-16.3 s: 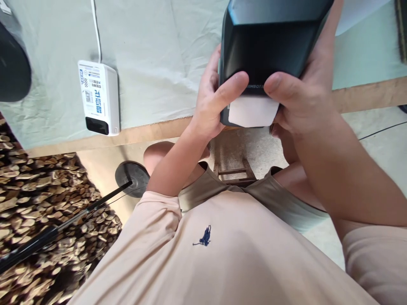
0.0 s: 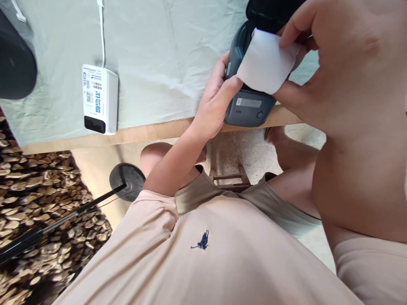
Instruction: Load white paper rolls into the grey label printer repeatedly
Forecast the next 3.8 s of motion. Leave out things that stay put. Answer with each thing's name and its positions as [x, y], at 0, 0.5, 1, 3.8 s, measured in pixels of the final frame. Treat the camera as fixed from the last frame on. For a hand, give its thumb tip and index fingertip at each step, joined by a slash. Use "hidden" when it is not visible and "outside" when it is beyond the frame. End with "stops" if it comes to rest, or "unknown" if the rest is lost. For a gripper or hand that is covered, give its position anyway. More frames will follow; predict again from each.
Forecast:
thick white paper roll: [267, 59] [264, 65] [256, 70] [260, 74]
left hand: [219, 81]/[243, 51] [234, 70]/[248, 52] [228, 61]/[248, 50] [235, 69]/[246, 62]
right hand: [285, 70]/[288, 40] [284, 75]/[281, 57] [266, 98]/[268, 77] [294, 50]/[283, 35]

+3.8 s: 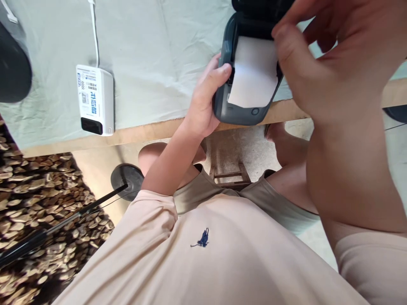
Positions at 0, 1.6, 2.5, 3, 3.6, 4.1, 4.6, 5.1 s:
grey label printer: [251, 68] [243, 64] [246, 57] [246, 56] [247, 68] [244, 56] [252, 62] [231, 67]
thin white paper roll: hidden hidden hidden outside [262, 42] [239, 61] [251, 73] [227, 101]
thick white paper roll: [254, 69] [303, 50] stops
left hand: [228, 64]/[239, 57] [221, 53]/[249, 40] [221, 52]/[243, 48] [220, 57]/[235, 51] [230, 69]/[239, 48] [226, 58]/[241, 51] [241, 85]/[241, 51] [213, 71]/[243, 66]
right hand: [288, 42]/[277, 27] [298, 73]/[329, 12] unknown

